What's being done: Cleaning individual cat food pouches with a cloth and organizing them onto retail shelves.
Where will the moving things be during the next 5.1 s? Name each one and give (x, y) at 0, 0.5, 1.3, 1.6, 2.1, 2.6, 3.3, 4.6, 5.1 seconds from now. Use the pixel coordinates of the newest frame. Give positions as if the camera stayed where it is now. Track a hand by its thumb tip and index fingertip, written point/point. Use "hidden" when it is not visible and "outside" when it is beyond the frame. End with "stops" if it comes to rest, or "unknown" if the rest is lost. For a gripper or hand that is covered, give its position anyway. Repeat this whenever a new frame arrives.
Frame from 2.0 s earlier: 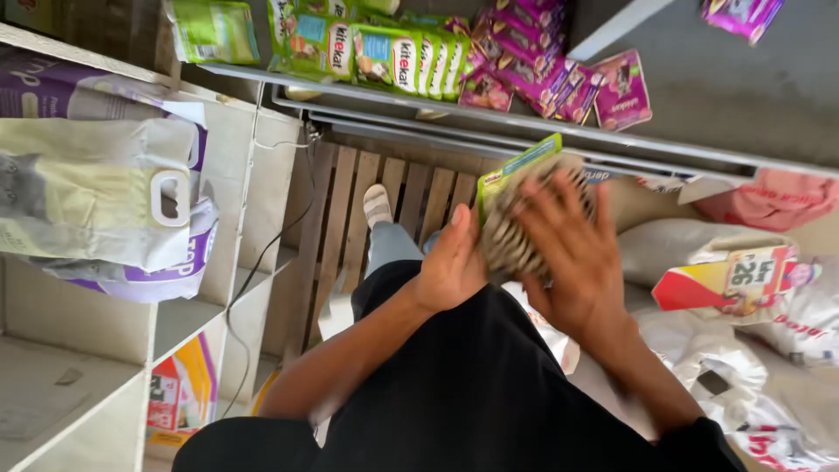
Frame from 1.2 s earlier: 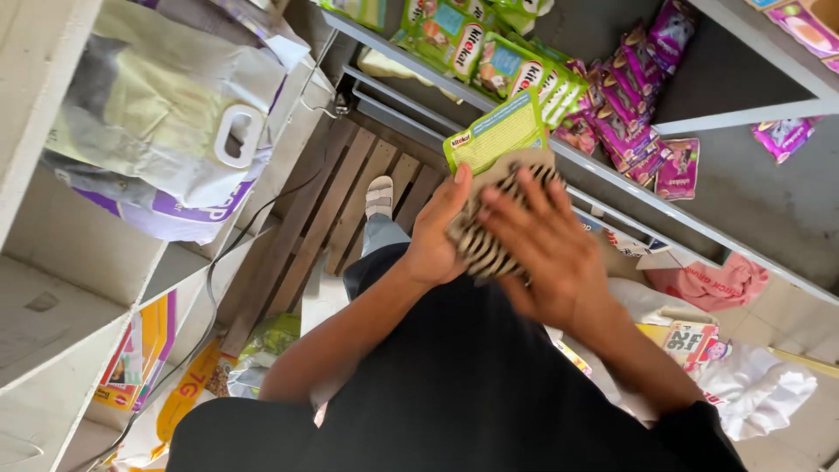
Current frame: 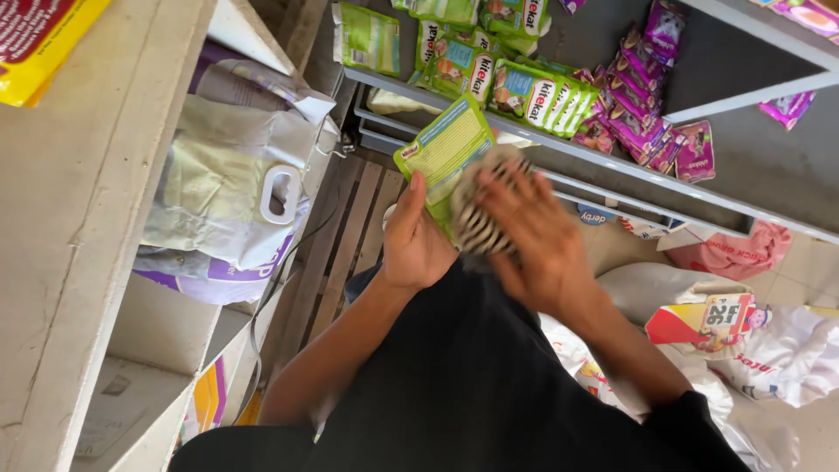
striped cleaning cloth: (490, 203) (548, 228) (659, 211) (696, 215) (734, 204) (727, 199) (545, 70) outside outside
green Kitekat pouch: (452, 164) (529, 149) (638, 190) (658, 185) (691, 178) (725, 170) outside hidden hidden
left hand: (415, 171)/(467, 140) (473, 156)/(532, 115) (582, 208)/(633, 180) (608, 209)/(658, 183) (645, 195)/(711, 175) (701, 161)/(664, 113) outside unknown
right hand: (492, 247)/(483, 194) (544, 281)/(534, 231) (651, 252)/(660, 203) (681, 260)/(696, 207) (708, 245)/(746, 183) (704, 187)/(695, 159) (549, 118)/(542, 57) outside outside

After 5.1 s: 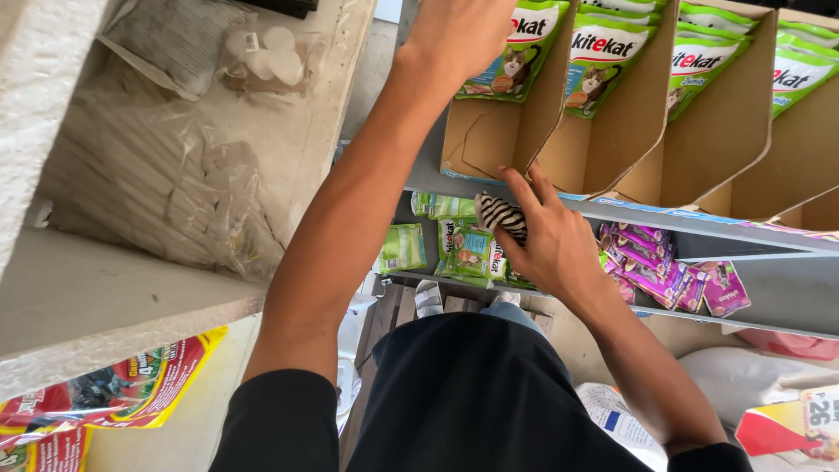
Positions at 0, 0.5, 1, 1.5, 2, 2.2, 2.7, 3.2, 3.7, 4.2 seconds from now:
striped cleaning cloth: (501, 216) (495, 217) (491, 214) (490, 216) (489, 216) (491, 217) (494, 213) (584, 269) (635, 363) (669, 405)
right hand: (501, 233)/(507, 168) (492, 233)/(506, 185) (479, 233)/(511, 183) (482, 231)/(507, 177) (483, 229)/(509, 175) (485, 232)/(509, 178) (488, 231)/(505, 171) (579, 268)/(596, 241) (630, 369)/(622, 341) (675, 413)/(662, 386)

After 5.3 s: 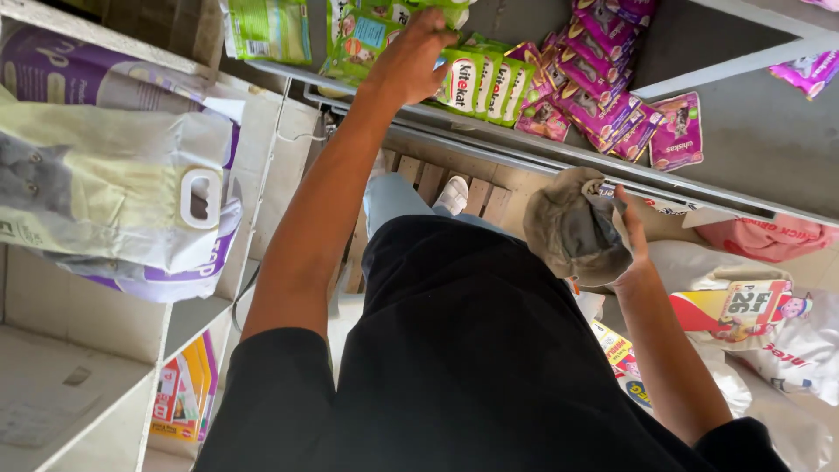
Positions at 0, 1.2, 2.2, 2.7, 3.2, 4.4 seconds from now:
striped cleaning cloth: (577, 227) (360, 172) (313, 184) (323, 199) (318, 200) (304, 214)
green Kitekat pouch: (448, 79) (388, 117) (347, 148) (329, 162) (345, 163) (332, 161)
left hand: (445, 67)/(455, 41) (299, 82)/(390, 150) (258, 121)/(356, 180) (252, 115)/(352, 184) (254, 111)/(350, 180) (251, 107)/(350, 164)
right hand: (627, 200)/(594, 195) (321, 213)/(348, 149) (278, 224)/(317, 160) (283, 243)/(321, 178) (266, 260)/(287, 189) (274, 263)/(296, 201)

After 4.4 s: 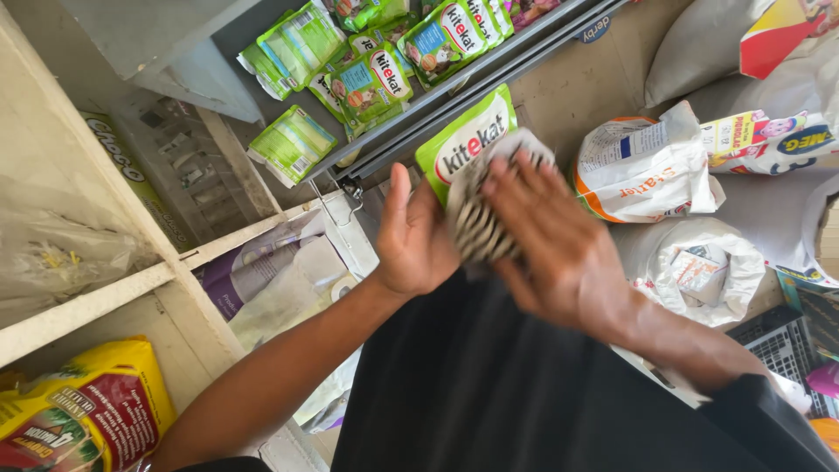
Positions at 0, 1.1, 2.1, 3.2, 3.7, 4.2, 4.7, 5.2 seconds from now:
striped cleaning cloth: (496, 199) (494, 184) (476, 223) (494, 194) (493, 182) (496, 191) (541, 168) (475, 208)
green Kitekat pouch: (472, 151) (456, 146) (451, 139) (429, 122) (428, 124) (435, 130) (449, 142) (454, 130)
left hand: (394, 166)/(483, 141) (401, 159)/(471, 133) (401, 146)/(470, 116) (390, 132)/(451, 96) (377, 131)/(453, 94) (387, 135)/(459, 100) (402, 139)/(465, 104) (419, 151)/(479, 124)
right hand: (501, 258)/(488, 191) (493, 266)/(471, 201) (485, 281)/(454, 221) (527, 229)/(499, 174) (500, 252)/(472, 191) (506, 255)/(475, 197) (546, 209)/(530, 149) (486, 255)/(459, 196)

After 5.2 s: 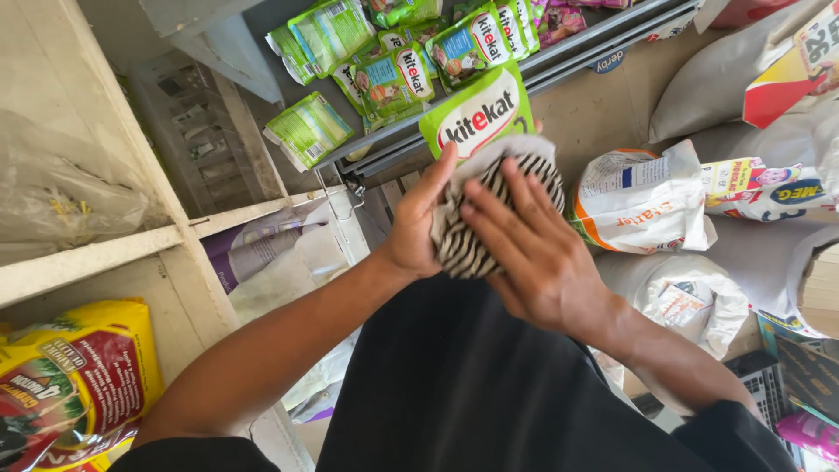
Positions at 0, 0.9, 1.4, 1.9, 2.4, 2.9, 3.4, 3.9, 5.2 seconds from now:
striped cleaning cloth: (493, 207) (500, 232) (501, 227) (517, 181) (516, 177) (516, 179) (623, 77) (473, 110) (464, 108)
green Kitekat pouch: (482, 128) (478, 139) (511, 150) (474, 168) (478, 153) (485, 137) (472, 113) (445, 121) (417, 97)
left hand: (446, 144)/(507, 126) (433, 133)/(506, 113) (434, 158)/(521, 152) (440, 169)/(536, 158) (438, 164)/(534, 161) (413, 163)/(475, 113) (390, 108)/(474, 83) (390, 128)/(463, 89) (364, 118)/(462, 84)
right hand: (497, 256)/(480, 193) (515, 269)/(494, 211) (529, 258)/(516, 198) (512, 243)/(515, 167) (504, 245)/(501, 172) (492, 209)/(524, 137) (697, 69)/(651, 43) (485, 172)/(459, 98) (467, 168)/(448, 86)

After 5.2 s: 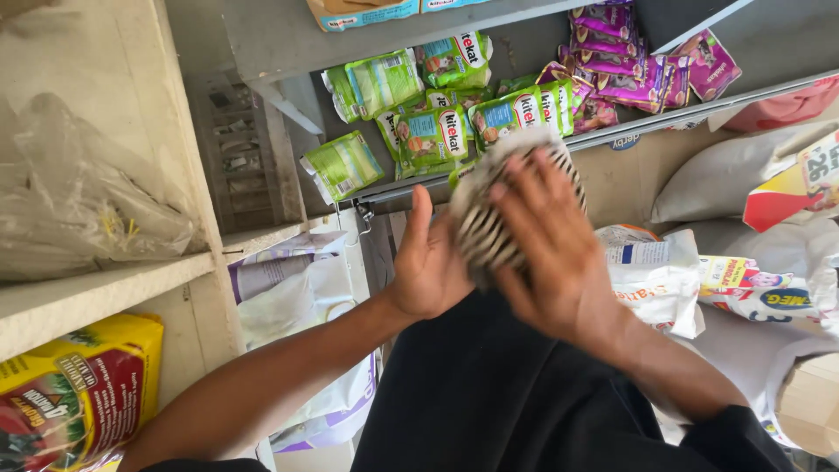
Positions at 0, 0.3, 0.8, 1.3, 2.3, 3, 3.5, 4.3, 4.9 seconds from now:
striped cleaning cloth: (509, 203) (511, 215) (522, 202) (502, 227) (502, 241) (503, 236) (495, 271) (513, 230) (517, 231)
green Kitekat pouch: (464, 180) (466, 187) (476, 209) (496, 170) (492, 176) (498, 179) (492, 184) (483, 176) (474, 175)
left hand: (412, 190)/(507, 175) (412, 199)/(506, 187) (419, 197)/(514, 183) (405, 188)/(502, 183) (432, 184)/(503, 178) (454, 202)/(507, 191) (444, 197)/(501, 187) (444, 188)/(508, 175) (432, 176)/(503, 162)
right hand: (499, 254)/(499, 184) (503, 266)/(501, 199) (506, 276)/(500, 207) (499, 297)/(484, 231) (509, 289)/(496, 225) (497, 300)/(482, 239) (499, 311)/(486, 252) (511, 292)/(500, 233) (518, 290)/(504, 231)

